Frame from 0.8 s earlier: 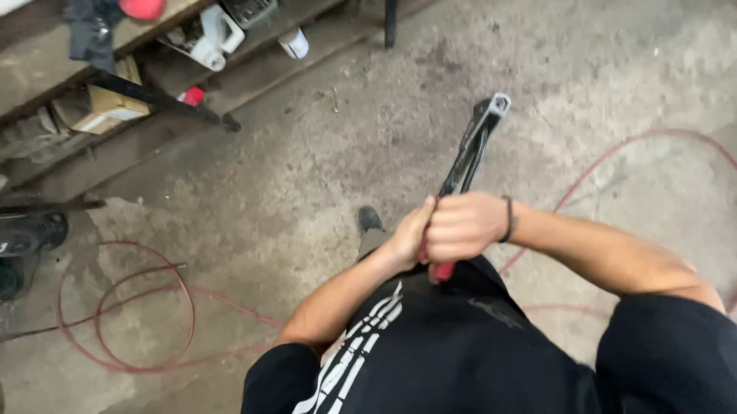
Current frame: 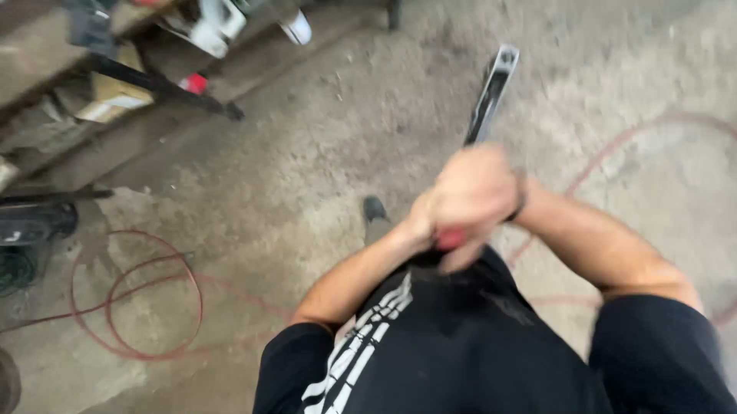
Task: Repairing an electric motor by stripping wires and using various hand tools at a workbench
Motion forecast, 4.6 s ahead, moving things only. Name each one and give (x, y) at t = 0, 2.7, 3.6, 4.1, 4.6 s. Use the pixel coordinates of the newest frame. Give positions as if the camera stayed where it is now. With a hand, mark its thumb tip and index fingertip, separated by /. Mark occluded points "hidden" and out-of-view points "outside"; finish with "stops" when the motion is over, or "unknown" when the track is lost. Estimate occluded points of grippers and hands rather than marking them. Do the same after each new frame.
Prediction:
hand rivet gun with red grips: (477, 140) outside outside outside outside
left hand: (445, 185)/(460, 204) outside outside outside outside
right hand: (506, 273)/(486, 223) outside outside unknown

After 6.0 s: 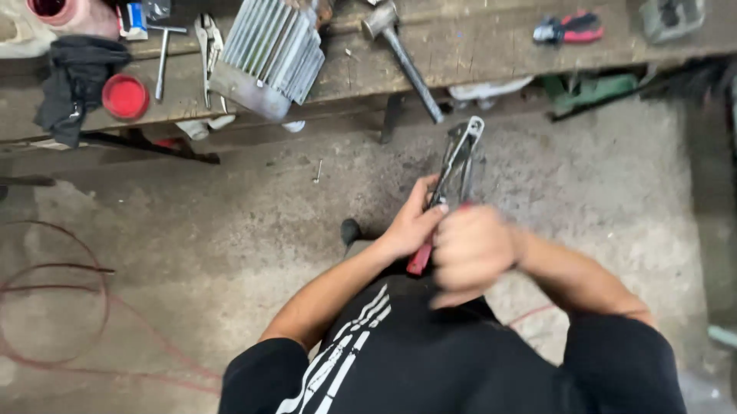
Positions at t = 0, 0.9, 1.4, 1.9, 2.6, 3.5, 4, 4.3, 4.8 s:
hand rivet gun with red grips: (450, 190) (433, 143) (572, 273) (513, 148) (533, 165) (531, 175) (541, 171) (525, 165) (456, 196)
left hand: (445, 210)/(445, 183) (423, 206)/(421, 130) (494, 331)/(539, 239) (517, 330)/(548, 253) (517, 312)/(550, 239) (524, 298)/(538, 238) (538, 311)/(565, 240) (522, 288)/(562, 168) (471, 250)/(478, 194)
right hand: (448, 293)/(461, 269) (397, 287)/(436, 287) unknown

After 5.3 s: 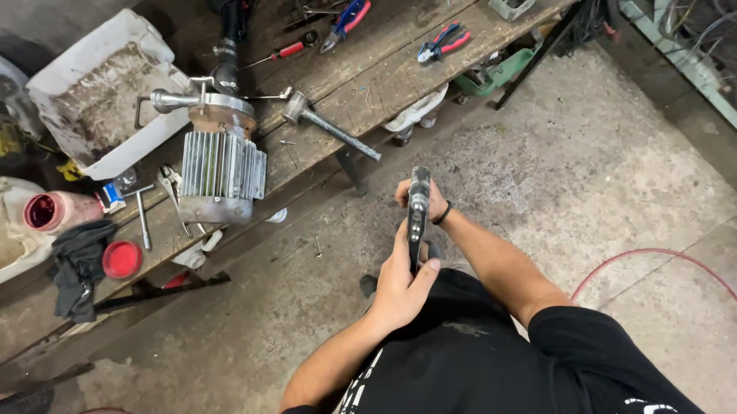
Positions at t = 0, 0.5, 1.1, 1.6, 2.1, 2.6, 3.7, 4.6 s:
hand rivet gun with red grips: (418, 221) (372, 227) (395, 206) (375, 205) (375, 193) (424, 139) (446, 141) (446, 162)
left hand: (433, 261)/(409, 215) (383, 236)/(369, 223) (372, 225)/(380, 229) (371, 230)/(369, 236) (394, 210)/(388, 201) (447, 152)/(448, 156) (455, 177)/(435, 184) (436, 198)/(419, 207)
right hand: (405, 201)/(400, 206) (393, 230)/(396, 250) (406, 234)/(409, 240) (399, 232)/(396, 226) (401, 205)/(404, 208) (420, 131)/(411, 135) (453, 148)/(436, 161) (507, 171)/(481, 173)

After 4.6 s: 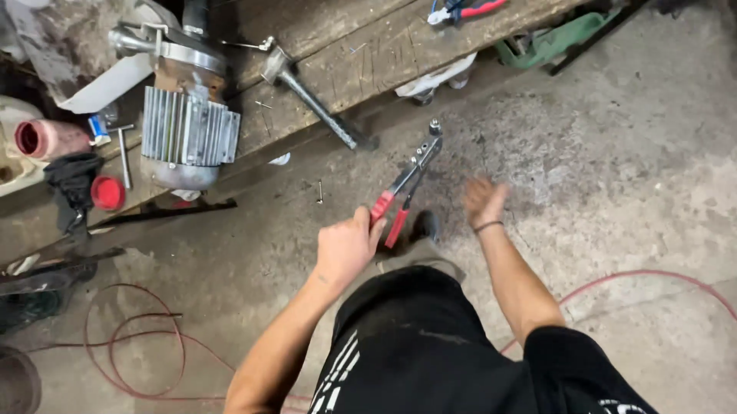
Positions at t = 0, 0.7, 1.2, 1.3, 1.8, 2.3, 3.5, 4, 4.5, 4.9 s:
hand rivet gun with red grips: (405, 184) (386, 189) (373, 180) (357, 172) (373, 217) (384, 180) (391, 176) (388, 169) (408, 162) (418, 167)
left hand: (383, 224)/(363, 228) (375, 226)/(356, 236) (360, 230)/(340, 237) (344, 241)/(322, 250) (345, 235)/(329, 246) (378, 225)/(369, 226) (358, 207)/(357, 219) (367, 196)/(377, 199) (391, 198)/(401, 193) (384, 197)/(394, 200)
right hand: (505, 182)/(479, 174) (419, 175)/(390, 180) (419, 180)/(394, 185) (446, 179)/(423, 183) (428, 196)/(402, 204) (395, 190)/(388, 198) (383, 208)/(385, 209) (379, 192)/(388, 198) (400, 186)/(405, 185) (425, 170)/(430, 183)

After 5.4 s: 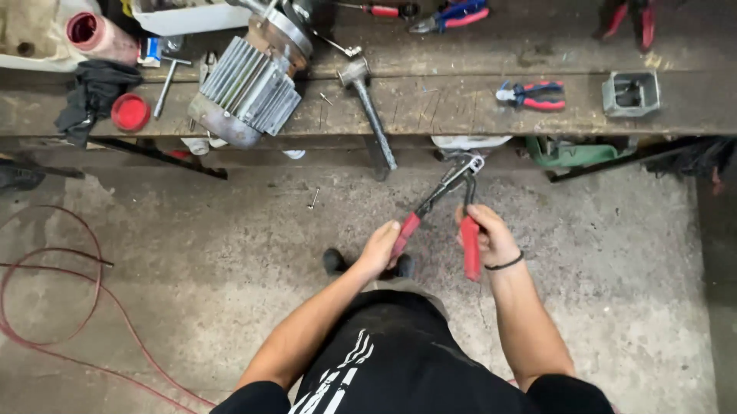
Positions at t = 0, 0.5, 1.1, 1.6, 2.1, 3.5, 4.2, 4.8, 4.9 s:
hand rivet gun with red grips: (443, 207) (433, 199) (369, 149) (277, 108) (307, 102) (314, 97) (343, 139) (347, 143) (349, 146)
small silver blind rivet: (325, 98) (325, 98) (325, 98) (317, 81) (305, 56) (354, 75) (373, 100) stops
left hand: (397, 225)/(406, 235) (390, 223)/(390, 223) (352, 148)/(341, 131) (246, 104)/(289, 112) (286, 89)/(324, 96) (330, 100)/(334, 102) (364, 143)/(367, 134) (368, 147)/(371, 140) (372, 149)/(371, 145)
right hand: (465, 205)/(465, 216) (455, 204)/(456, 206) (360, 163)/(367, 158) (327, 112)/(329, 98) (304, 65)/(311, 53) (362, 90)/(370, 79) (391, 115)/(386, 118) stops

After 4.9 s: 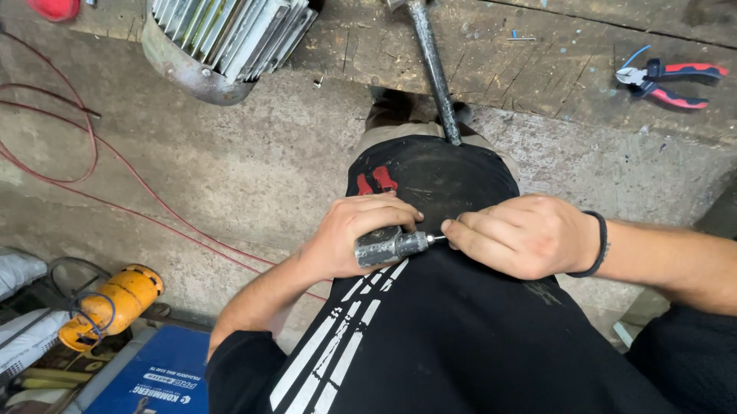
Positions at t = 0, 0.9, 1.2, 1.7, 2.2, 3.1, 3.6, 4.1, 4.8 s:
hand rivet gun with red grips: (385, 230) (404, 204) (400, 196) (415, 191) (430, 191) (454, 185) (473, 182) (453, 194) (442, 204)
small silver blind rivet: (441, 237) (540, 48) (540, 48) (540, 48) (540, 48) (540, 48) (540, 48) (540, 48) hidden
left hand: (415, 254)/(415, 230) (419, 242)/(416, 226) (390, 245)/(387, 231) (411, 237)/(413, 219) (458, 225)/(453, 198) (487, 210)/(486, 169) (499, 214)/(499, 172) (380, 239)/(424, 198) (329, 203)/(406, 205)
right hand: (461, 241)/(454, 228) (473, 136)/(482, 127) (447, 234)/(447, 219) (447, 232)/(446, 204) (479, 196)/(471, 195) (499, 191)/(488, 186) (526, 189)/(521, 152) (518, 64)/(525, 34) (502, 77)/(484, 48)

